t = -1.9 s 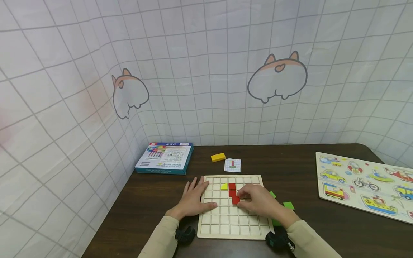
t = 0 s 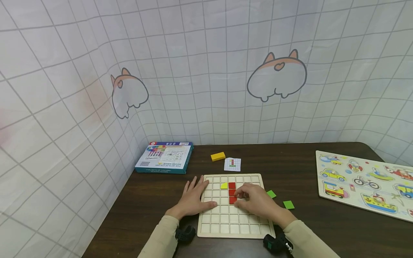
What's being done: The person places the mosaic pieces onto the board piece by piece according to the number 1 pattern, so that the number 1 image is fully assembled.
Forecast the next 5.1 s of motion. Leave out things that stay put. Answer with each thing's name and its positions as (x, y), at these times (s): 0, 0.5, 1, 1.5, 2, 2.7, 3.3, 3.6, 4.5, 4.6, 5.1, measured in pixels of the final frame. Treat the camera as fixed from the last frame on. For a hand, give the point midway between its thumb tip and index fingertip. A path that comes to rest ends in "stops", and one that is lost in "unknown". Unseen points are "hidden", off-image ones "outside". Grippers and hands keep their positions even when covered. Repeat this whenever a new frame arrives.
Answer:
green square mosaic tile: (272, 194) (272, 194) (272, 194) (272, 194) (272, 194) (270, 194) (270, 194) (270, 191) (259, 185) (257, 184) (245, 189)
right hand: (233, 198) (233, 189) (250, 180) (264, 182) (268, 188) (269, 191) (266, 192) (266, 189) (255, 183) (253, 183) (242, 187)

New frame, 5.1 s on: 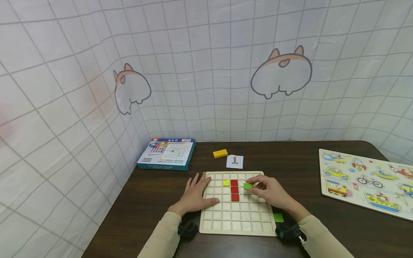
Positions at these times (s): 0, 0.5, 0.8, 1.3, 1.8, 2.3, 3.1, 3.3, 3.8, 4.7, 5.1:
green square mosaic tile: (248, 186) (239, 192) (236, 194) (231, 199) (228, 204) stops
right hand: (245, 185) (237, 190) (233, 192) (228, 197) (225, 201) (225, 203) (225, 203) (225, 202) (231, 193) (259, 175) (267, 176)

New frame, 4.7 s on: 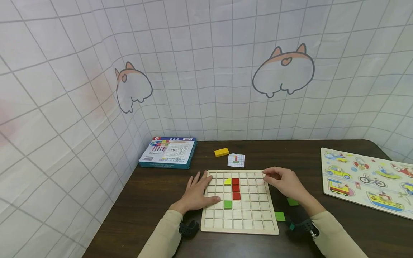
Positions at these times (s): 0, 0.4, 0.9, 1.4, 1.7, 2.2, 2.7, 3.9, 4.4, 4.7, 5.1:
green square mosaic tile: (293, 202) (293, 202) (293, 202) (293, 202) (291, 201) (290, 202) (286, 200) (286, 192) (278, 188) (270, 186) (261, 188)
right hand: (260, 174) (268, 175) (277, 178) (280, 187) (286, 194) (287, 199) (283, 197) (283, 189) (274, 186) (267, 184) (259, 185)

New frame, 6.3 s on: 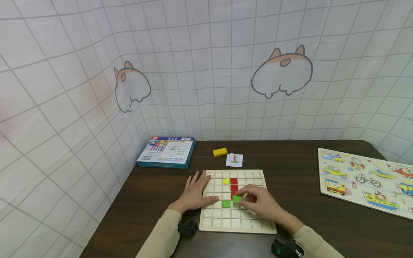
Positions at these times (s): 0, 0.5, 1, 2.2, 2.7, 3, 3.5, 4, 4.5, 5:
right hand: (235, 196) (234, 199) (234, 200) (235, 199) (244, 190) (256, 188) (267, 189) (273, 202) (274, 210) (273, 205)

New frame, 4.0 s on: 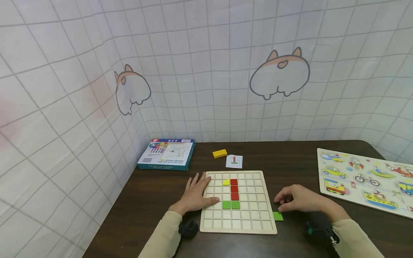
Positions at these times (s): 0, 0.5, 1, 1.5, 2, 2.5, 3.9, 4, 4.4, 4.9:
green square mosaic tile: (278, 216) (278, 216) (276, 209) (276, 201) (272, 196) (261, 198) (245, 203) stops
right hand: (273, 202) (274, 210) (273, 206) (272, 199) (268, 194) (259, 196) (242, 200) stops

